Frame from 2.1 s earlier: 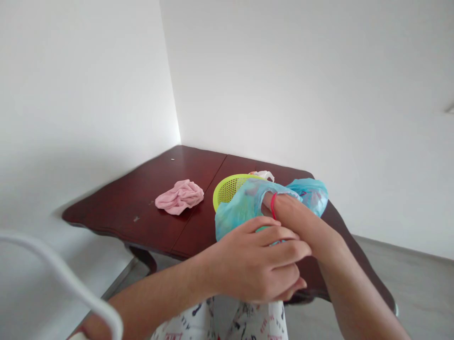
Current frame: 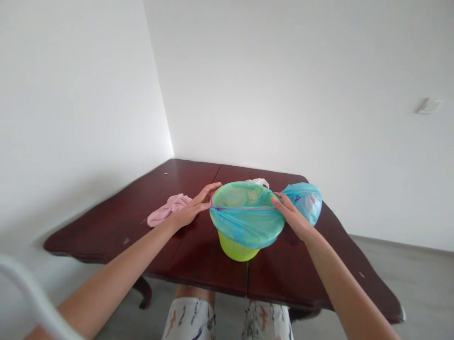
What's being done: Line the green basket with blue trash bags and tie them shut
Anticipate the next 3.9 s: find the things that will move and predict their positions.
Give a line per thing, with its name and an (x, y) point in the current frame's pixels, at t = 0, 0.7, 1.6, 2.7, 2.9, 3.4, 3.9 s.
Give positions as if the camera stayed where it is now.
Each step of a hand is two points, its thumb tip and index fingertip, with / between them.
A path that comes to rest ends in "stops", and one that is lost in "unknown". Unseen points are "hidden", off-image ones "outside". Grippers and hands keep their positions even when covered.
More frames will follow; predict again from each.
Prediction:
blue drawstring trash bag: (247, 219) (256, 220) (250, 218) (253, 210) (254, 219) (249, 221) (246, 216)
left hand: (214, 205)/(221, 186) (244, 212)/(241, 210) (217, 207)/(215, 209) (245, 252)/(242, 243) (249, 229)/(242, 230) (211, 225)/(209, 232) (205, 214)/(210, 220)
right hand: (272, 198)/(269, 194) (288, 207)/(290, 214) (273, 226)/(280, 227) unknown

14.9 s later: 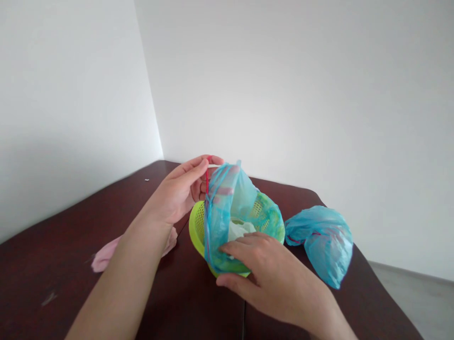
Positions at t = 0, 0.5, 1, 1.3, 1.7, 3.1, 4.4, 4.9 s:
blue drawstring trash bag: (234, 208) (232, 210) (224, 211) (233, 209) (235, 209) (288, 272) (260, 226) (267, 224)

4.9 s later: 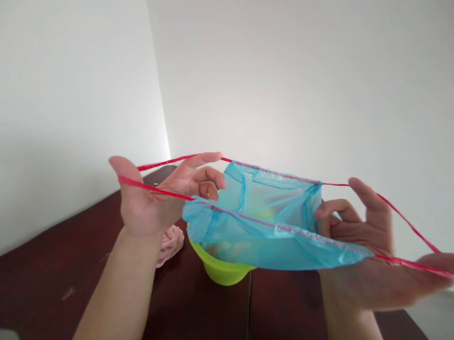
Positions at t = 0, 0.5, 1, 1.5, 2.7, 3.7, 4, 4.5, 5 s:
blue drawstring trash bag: (266, 222) (258, 231) (256, 245) (238, 222) (243, 233) (261, 251) (256, 290) (277, 272) (242, 226)
left hand: (113, 153)/(221, 161) (143, 149)/(178, 135) (229, 213)/(219, 143) (282, 282)/(290, 254) (259, 257)/(243, 293) (255, 256)/(266, 250) (258, 261)/(288, 237) (274, 314)/(282, 302) (216, 176)/(203, 214)
right hand: outside/(353, 182) outside/(394, 205) (357, 227)/(381, 184) (262, 272)/(233, 240) (266, 253)/(257, 239) (291, 259)/(296, 222) (268, 248)/(255, 226) (307, 216)/(302, 248) (331, 188)/(341, 211)

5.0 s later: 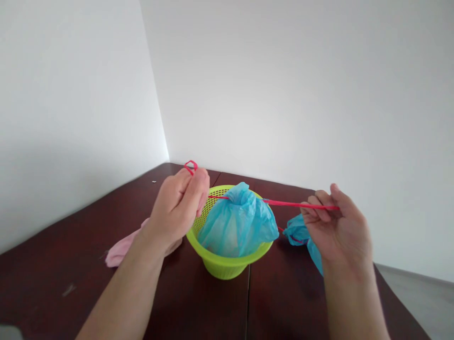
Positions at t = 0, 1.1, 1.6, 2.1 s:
blue drawstring trash bag: (238, 223) (264, 208) (345, 197) (309, 198)
green plastic basket: (228, 241) (232, 249) (232, 231) (230, 226)
left hand: (210, 173)/(198, 211) (231, 224)/(239, 188) (230, 254)/(236, 204) (231, 278)/(260, 264)
right hand: (328, 184)/(338, 207) (308, 193)/(315, 168) (328, 192)/(421, 180) (299, 187)/(338, 170)

